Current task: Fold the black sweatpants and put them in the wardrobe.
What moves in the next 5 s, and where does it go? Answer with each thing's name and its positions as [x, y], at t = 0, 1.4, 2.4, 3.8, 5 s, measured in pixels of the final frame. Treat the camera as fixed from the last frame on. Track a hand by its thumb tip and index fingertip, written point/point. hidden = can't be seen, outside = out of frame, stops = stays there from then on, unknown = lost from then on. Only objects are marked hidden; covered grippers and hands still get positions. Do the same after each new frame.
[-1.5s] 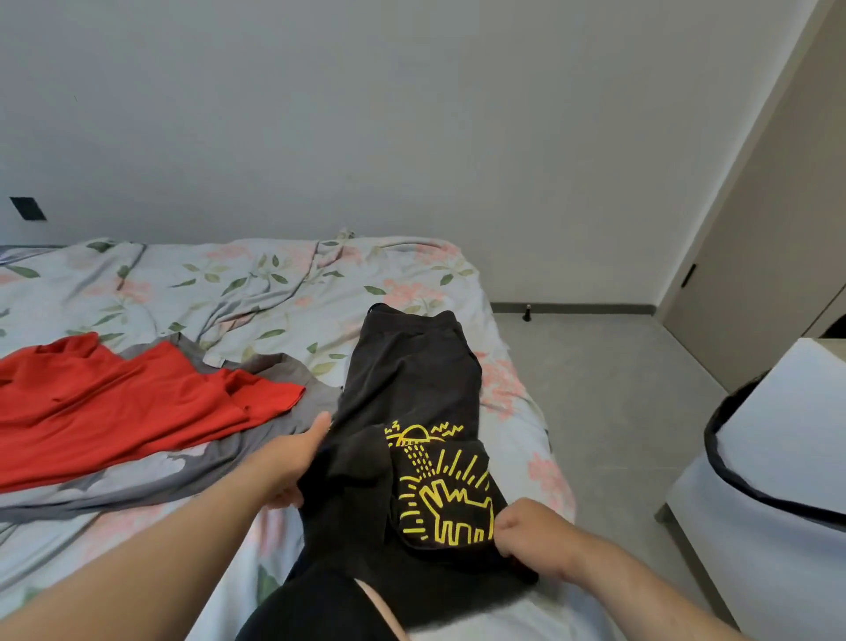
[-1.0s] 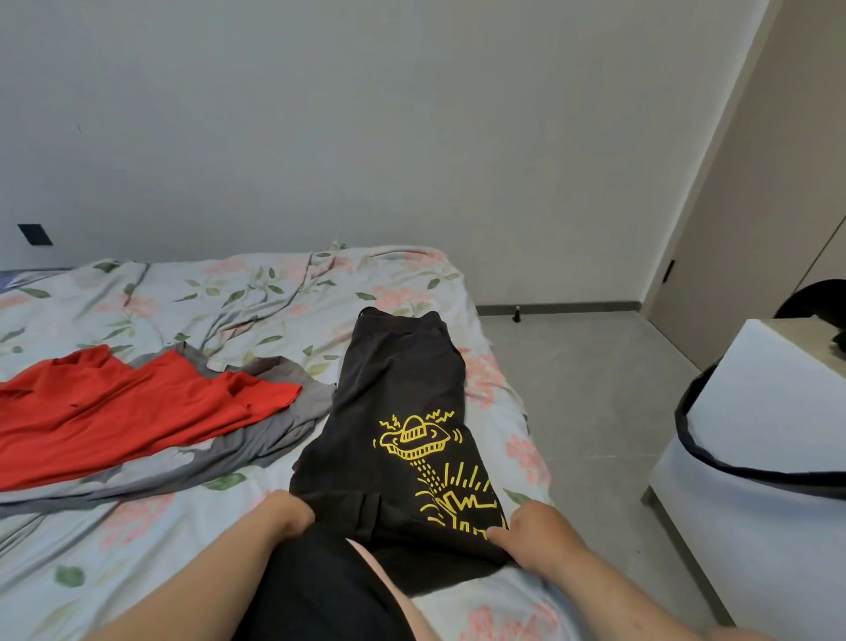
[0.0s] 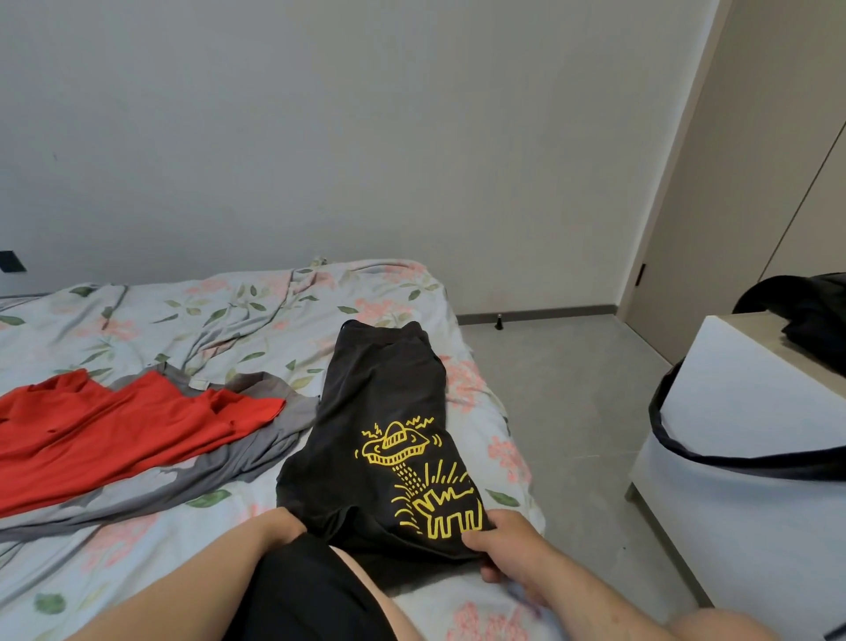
black sweatpants: [383, 452] [374, 477] [386, 505] [392, 486] [385, 485]
left hand: [295, 505]/[286, 509] [232, 549]/[235, 523] [301, 452]/[316, 450] [318, 458]/[338, 464] [301, 508]/[303, 515]
right hand: [463, 536]/[458, 530] [521, 510]/[511, 504] [482, 435]/[464, 434] [465, 505]/[458, 502] [450, 501]/[450, 506]

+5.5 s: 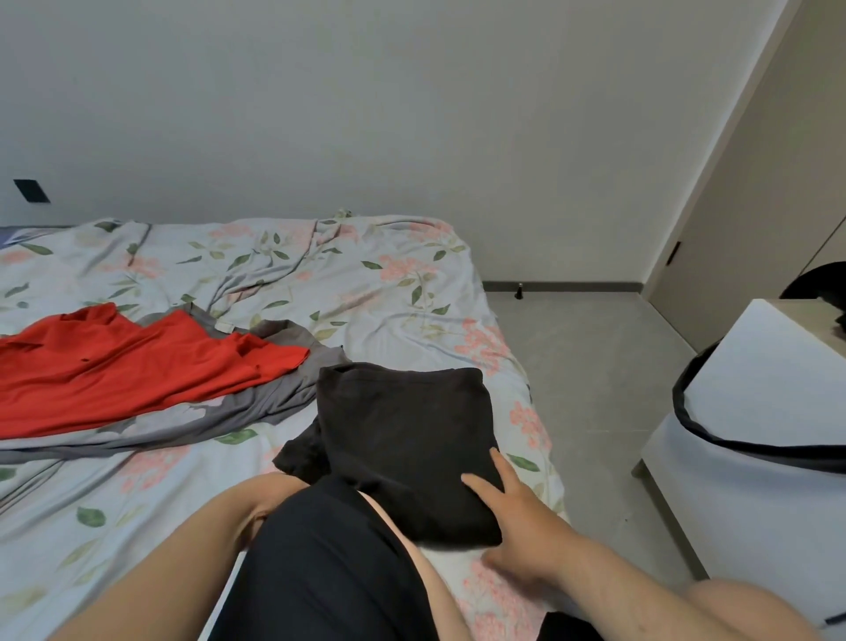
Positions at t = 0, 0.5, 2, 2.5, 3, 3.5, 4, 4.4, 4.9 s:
black sweatpants: [403, 447] [409, 398] [401, 423] [449, 411] [495, 421] [539, 329] [621, 227] [707, 83] outside
left hand: [315, 500]/[317, 502] [322, 406]/[320, 380] [368, 410]/[344, 420] [416, 387]/[408, 366] [454, 388]/[439, 366] [496, 312]/[483, 299] [564, 210]/[559, 189] [665, 59]/[625, 52] outside
right hand: [481, 552]/[459, 467] [506, 396]/[502, 380] [438, 413]/[452, 412] [502, 402]/[501, 373] [543, 419]/[544, 391] [581, 330]/[592, 314] [673, 221]/[677, 209] [756, 70]/[739, 82] outside

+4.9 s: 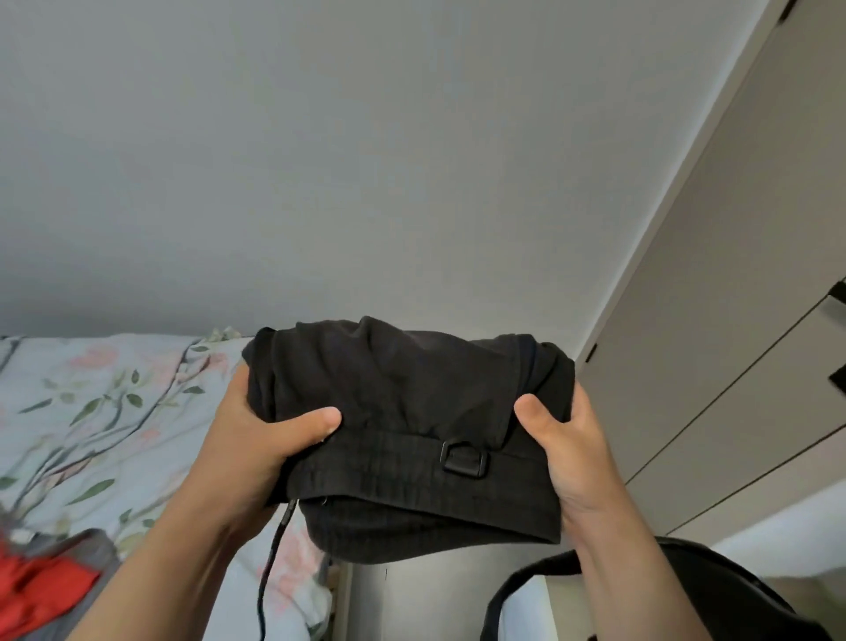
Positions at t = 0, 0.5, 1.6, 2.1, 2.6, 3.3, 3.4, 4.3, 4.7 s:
black sweatpants: [420, 439] [462, 301] [709, 321] [793, 394] [770, 530] hidden hidden hidden hidden
left hand: [335, 422]/[318, 359] [355, 268]/[344, 197] [643, 270]/[665, 223] [759, 321]/[793, 322] [754, 447]/outside unknown
right hand: [502, 410]/[513, 363] [562, 285]/[625, 216] [813, 358]/outside outside outside unknown

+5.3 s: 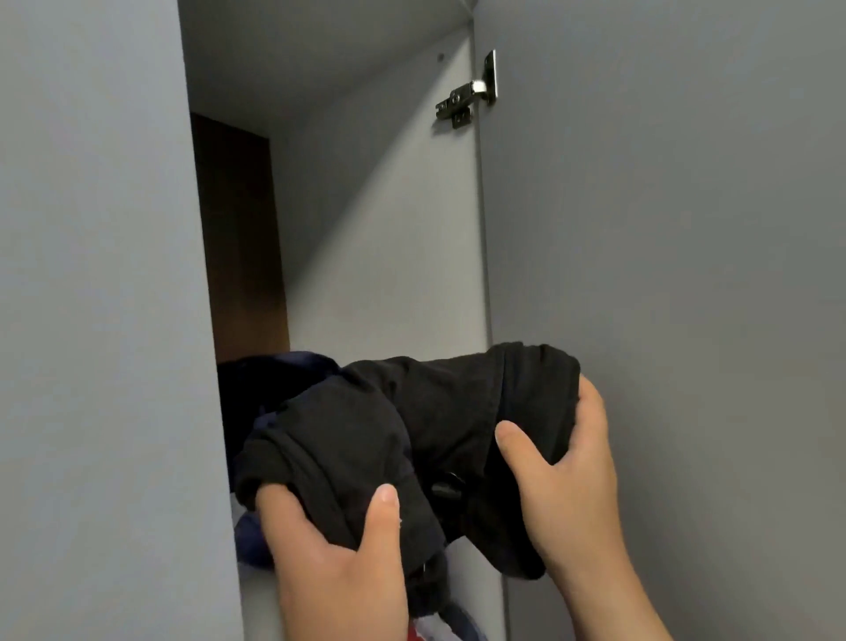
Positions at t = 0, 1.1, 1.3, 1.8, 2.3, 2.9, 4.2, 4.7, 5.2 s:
black sweatpants: [416, 456] [318, 417] [319, 423] [322, 426] [349, 427] [353, 430] [324, 420] stops
left hand: [404, 466]/[306, 427] [355, 405]/[317, 389] [350, 421]/[311, 404] [363, 433]/[323, 406] [288, 504]/[326, 507] [365, 546]/[400, 518] [365, 425]/[338, 395] [380, 443]/[332, 400] [420, 468]/[337, 401]
right hand: [498, 426]/[546, 360] [371, 377]/[359, 380] [370, 387]/[360, 379] [390, 407]/[380, 384] [365, 606]/[381, 588] [380, 633]/[382, 618] [367, 386]/[355, 381] [354, 398]/[358, 372] [424, 406]/[412, 375]

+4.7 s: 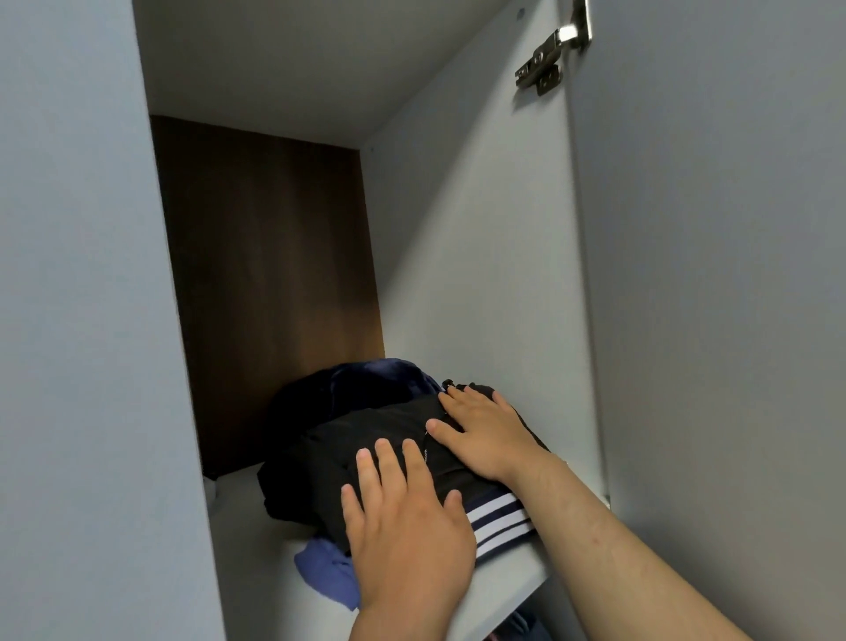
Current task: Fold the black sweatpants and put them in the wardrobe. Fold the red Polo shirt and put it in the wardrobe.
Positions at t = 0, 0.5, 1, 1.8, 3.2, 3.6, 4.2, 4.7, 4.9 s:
left hand: [449, 476]/[398, 423] [481, 525]/[390, 431] outside unknown
right hand: [429, 418]/[438, 386] [505, 435]/[493, 395] outside unknown

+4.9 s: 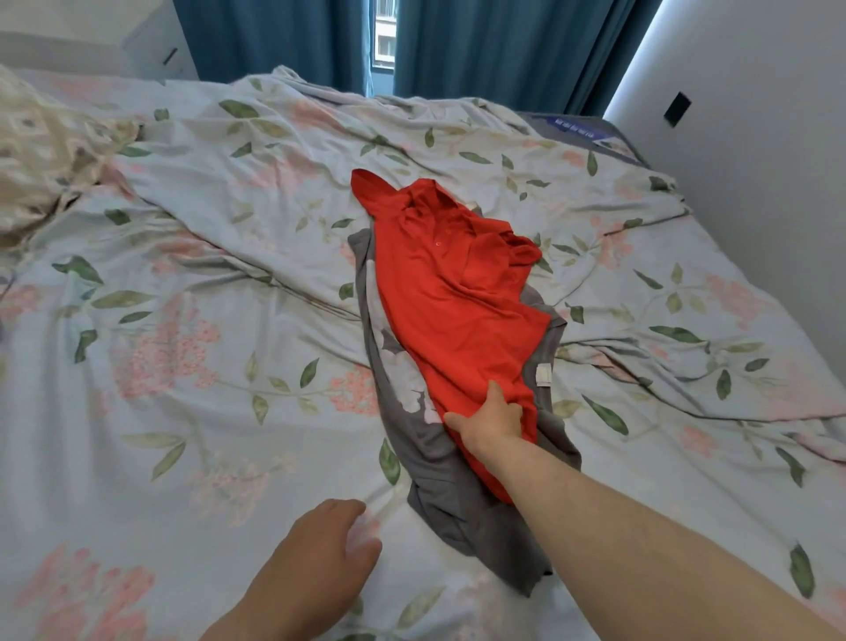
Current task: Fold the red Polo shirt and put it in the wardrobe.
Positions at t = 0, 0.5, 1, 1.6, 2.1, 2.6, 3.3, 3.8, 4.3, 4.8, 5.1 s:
red polo shirt: [456, 317] hidden hidden [347, 630] outside hidden hidden hidden hidden hidden outside

